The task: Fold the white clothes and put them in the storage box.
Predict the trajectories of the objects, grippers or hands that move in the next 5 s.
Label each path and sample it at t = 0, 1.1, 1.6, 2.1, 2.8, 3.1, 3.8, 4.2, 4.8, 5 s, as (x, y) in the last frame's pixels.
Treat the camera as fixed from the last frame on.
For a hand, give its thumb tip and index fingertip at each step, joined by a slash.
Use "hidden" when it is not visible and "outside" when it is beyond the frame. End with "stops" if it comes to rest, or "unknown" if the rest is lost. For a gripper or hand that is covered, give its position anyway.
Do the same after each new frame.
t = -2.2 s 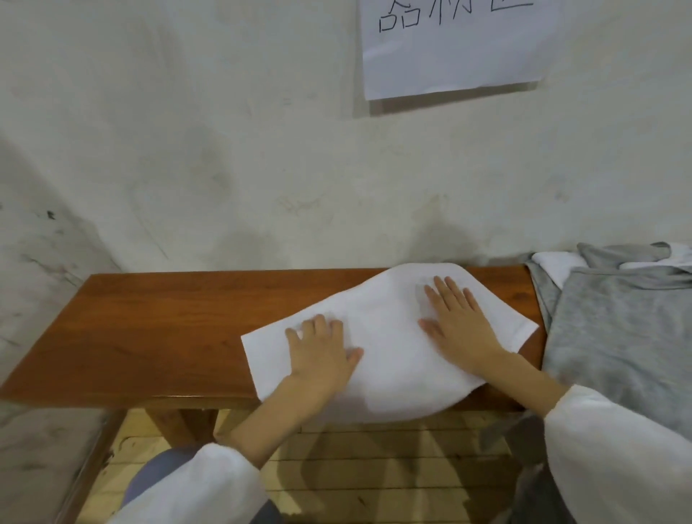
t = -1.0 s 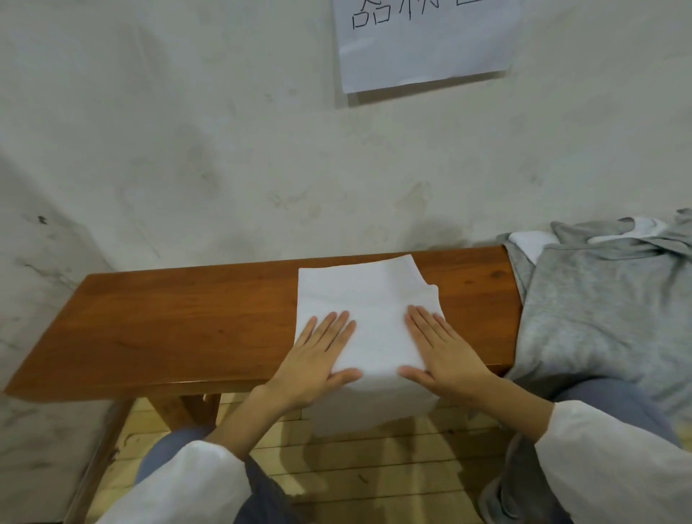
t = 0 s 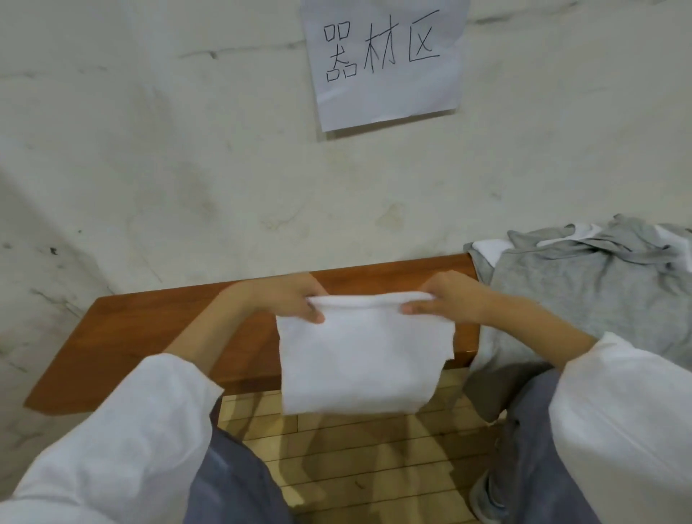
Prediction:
white garment: (364, 348) (370, 311) (364, 307) (359, 306) (365, 310) (360, 314) (639, 343) outside outside outside
left hand: (321, 317)/(322, 321) (307, 287)/(307, 284) (313, 276)/(309, 279) (347, 295)/(336, 277) (349, 324)/(329, 306) (329, 330)/(313, 337) (572, 324)/(579, 307) outside outside outside
right hand: (397, 309)/(436, 311) (418, 273)/(410, 273) (400, 263)/(405, 264) (380, 285)/(388, 265) (408, 313)/(426, 315) (410, 307)/(429, 292) outside/(687, 353) outside outside outside

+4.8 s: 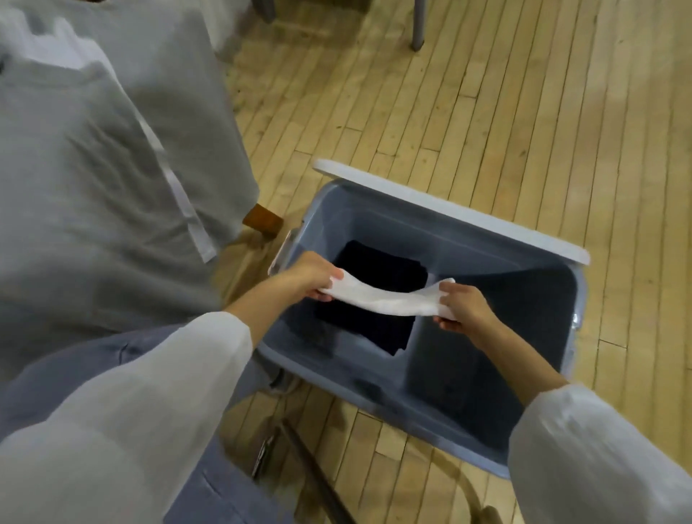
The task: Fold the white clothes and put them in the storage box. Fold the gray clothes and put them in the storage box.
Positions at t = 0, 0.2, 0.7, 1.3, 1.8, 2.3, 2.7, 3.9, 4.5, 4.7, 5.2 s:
white garment: (389, 300) (388, 267) (373, 283) (371, 289) (374, 271) hidden hidden hidden hidden hidden hidden
gray tank top: (86, 205) (86, 205) (86, 205) (86, 205) (86, 205) (86, 205) (59, 224) outside outside outside outside
left hand: (333, 281)/(338, 277) (330, 263)/(347, 265) (330, 302)/(328, 301) (328, 322)/(335, 313) (321, 236)/(330, 238) outside outside outside outside outside outside
right hand: (442, 300)/(438, 287) (438, 279)/(440, 257) (397, 322)/(403, 299) (375, 309)/(409, 277) (321, 254)/(316, 264) (15, 152)/(23, 156) outside/(1, 112) outside outside outside outside

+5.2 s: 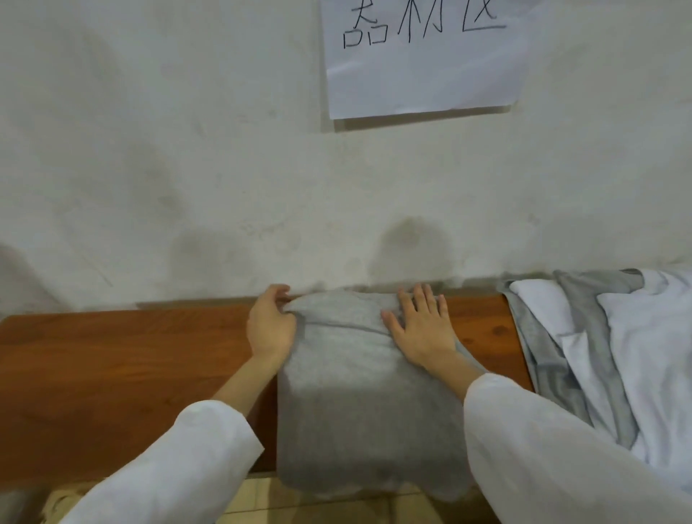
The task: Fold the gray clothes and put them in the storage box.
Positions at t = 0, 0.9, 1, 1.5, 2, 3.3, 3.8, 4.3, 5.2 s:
gray tank top: (368, 389) (373, 418) (366, 424) (388, 386) (354, 410) (369, 417) (369, 413) (369, 411) (371, 403)
left hand: (281, 314)/(285, 287) (294, 502)/(284, 489) (278, 500)/(276, 471) (362, 398)/(323, 372) (294, 375)/(290, 333) outside unknown
right hand: (386, 310)/(403, 282) (400, 362)/(405, 315) (399, 362)/(405, 314) (399, 356)/(428, 323) (403, 328)/(414, 300) (400, 508)/(407, 521) unknown

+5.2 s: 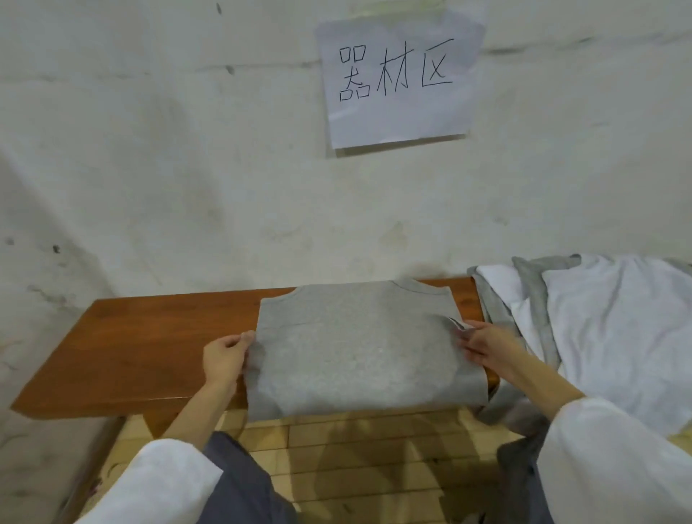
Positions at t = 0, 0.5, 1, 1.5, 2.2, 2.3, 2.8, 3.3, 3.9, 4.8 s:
gray tank top: (365, 351) (360, 345) (363, 337) (364, 333) (363, 328) (363, 325) (367, 340) (366, 339) (370, 366) (364, 312)
left hand: (252, 334)/(253, 337) (222, 309)/(228, 311) (239, 283)/(239, 284) (288, 320)/(275, 310) (256, 313)/(257, 317) (248, 304)/(250, 307) (289, 373)/(289, 352) (289, 428)/(314, 379) (261, 393)/(257, 401) (266, 257)/(272, 238)
right hand: (467, 344)/(459, 326) (483, 300)/(482, 309) (479, 277)/(474, 283) (438, 316)/(448, 302) (473, 304)/(472, 311) (478, 297)/(476, 302) (450, 348)/(449, 338) (442, 386)/(429, 368) (483, 387)/(487, 401) (457, 244)/(449, 236)

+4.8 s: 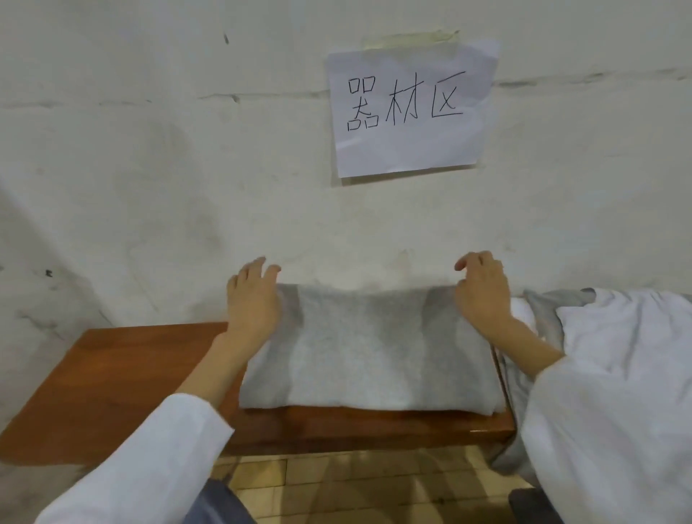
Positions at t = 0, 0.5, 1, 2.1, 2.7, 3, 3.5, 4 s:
gray tank top: (370, 351) (367, 383) (368, 388) (359, 388) (362, 387) (368, 387) (368, 400) (370, 409)
left hand: (268, 294)/(275, 273) (332, 392)/(317, 364) (282, 338)/(281, 343) (345, 391)/(331, 359) (352, 374)/(335, 363) (352, 392)/(343, 366) (351, 434)/(343, 390) (342, 457)/(342, 397)
right hand: (469, 283)/(460, 273) (404, 378)/(407, 348) (445, 335)/(446, 333) (393, 367)/(393, 333) (370, 377)/(399, 344) (386, 384)/(392, 347) (404, 435)/(411, 379) (410, 423)/(414, 401)

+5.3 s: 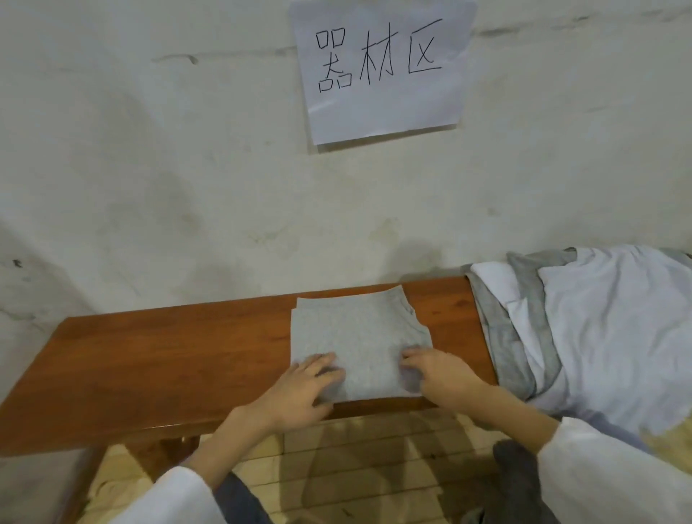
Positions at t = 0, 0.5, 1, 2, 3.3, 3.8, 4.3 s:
gray tank top: (360, 346) (360, 352) (359, 339) (361, 337) outside outside outside
left hand: (331, 397)/(347, 364) (299, 308)/(297, 314) (294, 288)/(296, 290) (347, 335)/(337, 319) (644, 424)/(672, 407) outside outside
right hand: (417, 373)/(397, 352) (390, 303)/(395, 290) (399, 279)/(403, 277) (381, 338)/(384, 313) outside outside outside

